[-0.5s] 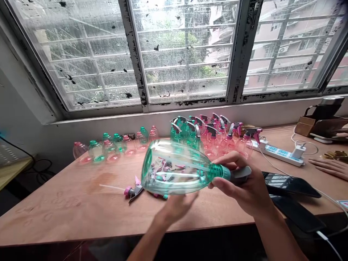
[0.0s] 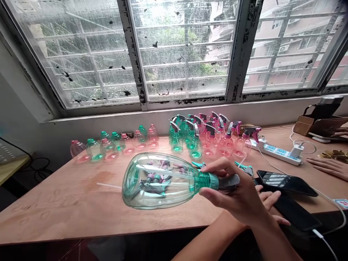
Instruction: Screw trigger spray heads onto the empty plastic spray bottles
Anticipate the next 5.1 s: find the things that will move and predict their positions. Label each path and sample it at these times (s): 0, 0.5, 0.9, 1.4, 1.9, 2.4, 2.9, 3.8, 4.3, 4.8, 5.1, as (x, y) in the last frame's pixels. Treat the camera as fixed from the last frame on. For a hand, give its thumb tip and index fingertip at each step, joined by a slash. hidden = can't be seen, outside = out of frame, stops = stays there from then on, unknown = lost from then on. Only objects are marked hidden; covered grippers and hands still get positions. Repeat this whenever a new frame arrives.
green spray bottle with teal and grey trigger head: (166, 181) (172, 175) (170, 174) (171, 174) (172, 174) (171, 174) (171, 175) (165, 177) (164, 178) (162, 174) (167, 168)
left hand: (292, 223)/(287, 195) (215, 225)/(213, 187) (157, 197)/(157, 160) (167, 199)/(148, 148) (171, 200)/(148, 147) (165, 195)/(143, 147) (163, 195)/(138, 150) (159, 200)/(137, 149) (149, 193)/(128, 150) (152, 191)/(125, 150) (153, 185)/(140, 150)
right hand: (198, 193)/(202, 179) (201, 187)/(205, 176) (199, 186)/(203, 172) (197, 182)/(198, 170) (196, 182)/(197, 170) (195, 182)/(196, 169) (199, 179)/(198, 169) (193, 187)/(197, 173) (193, 187)/(195, 173) (191, 187)/(194, 173) (191, 183)/(194, 171)

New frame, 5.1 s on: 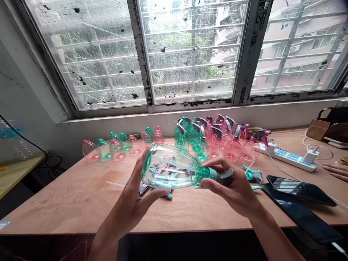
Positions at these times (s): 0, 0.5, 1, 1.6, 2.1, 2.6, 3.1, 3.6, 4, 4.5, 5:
green spray bottle with teal and grey trigger head: (177, 168) (178, 172) (177, 172) (178, 174) (178, 178) (176, 180) (176, 177) (175, 175) (176, 175) (182, 169) (179, 171)
left hand: (163, 184)/(151, 150) (166, 193)/(145, 149) (167, 193)/(141, 148) (172, 194)/(158, 151) (169, 197)/(150, 149) (163, 194)/(141, 151) (163, 194)/(142, 152) (169, 197)/(144, 148) (170, 197)/(143, 150) (175, 191)/(155, 150) (166, 193)/(155, 171)
right hand: (201, 184)/(204, 172) (205, 183)/(206, 172) (201, 185)/(202, 173) (201, 184)/(203, 172) (204, 184)/(205, 172) (203, 188)/(203, 176) (202, 186)/(202, 173) (199, 187)/(201, 173) (203, 186)/(203, 172) (206, 173)/(203, 170) (202, 164)/(199, 184)

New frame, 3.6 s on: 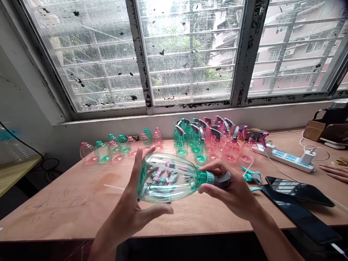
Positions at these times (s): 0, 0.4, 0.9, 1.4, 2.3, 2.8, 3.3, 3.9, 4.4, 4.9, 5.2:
green spray bottle with teal and grey trigger head: (174, 178) (178, 175) (182, 167) (171, 167) (158, 175) (159, 175) (179, 148) stops
clear pink plastic bottle: (145, 142) (145, 142) (145, 142) (145, 142) (145, 142) (145, 142) (145, 142) (145, 142) (154, 141) (152, 138) (141, 132)
pink and grey trigger spray head: hidden hidden hidden hidden hidden hidden (188, 173) (188, 173) (189, 174) (190, 174) (194, 163)
left hand: (168, 200)/(142, 150) (168, 200)/(142, 152) (174, 194)/(153, 152) (165, 196)/(153, 173) (150, 198)/(151, 152) (167, 195)/(155, 162) (162, 165)/(167, 170) (154, 148)/(152, 145) (162, 138)/(159, 135) (158, 134)/(156, 130) (153, 140)/(144, 124)
right hand: (198, 189)/(200, 175) (202, 189)/(202, 174) (205, 175)/(202, 171) (201, 165)/(198, 186) (193, 198)/(193, 180) (193, 186)/(194, 178) (183, 146)/(188, 142) (176, 145)/(178, 137) unknown

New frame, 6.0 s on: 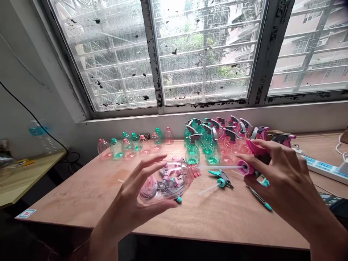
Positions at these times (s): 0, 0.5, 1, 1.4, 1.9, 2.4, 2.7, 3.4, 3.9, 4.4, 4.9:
clear pink plastic bottle: (167, 181) (182, 195) (191, 190) (196, 172) (200, 183) (199, 188) (200, 191) (200, 192) (205, 201) (200, 203) (200, 205)
pink and grey trigger spray head: (254, 162) (231, 180) (248, 204) (249, 192) (255, 191) (254, 194) (253, 192) (248, 192) (233, 207) (231, 215) (232, 214)
left hand: (173, 201)/(169, 165) (187, 216)/(175, 167) (186, 197)/(171, 152) (182, 187)/(154, 145) (181, 198)/(153, 151) (185, 203)/(155, 149) (181, 202)/(155, 151) (187, 210)/(160, 148) (194, 211)/(173, 171) (190, 219)/(182, 182) (190, 222)/(182, 183)
right hand: (247, 170)/(238, 158) (229, 186)/(217, 167) (226, 202)/(231, 181) (221, 197)/(226, 180) (225, 198)/(229, 182) (225, 202)/(228, 187) (225, 199)/(227, 187) (220, 198)/(224, 184) (221, 197)/(222, 198) (217, 210)/(218, 209) (219, 208)/(220, 206)

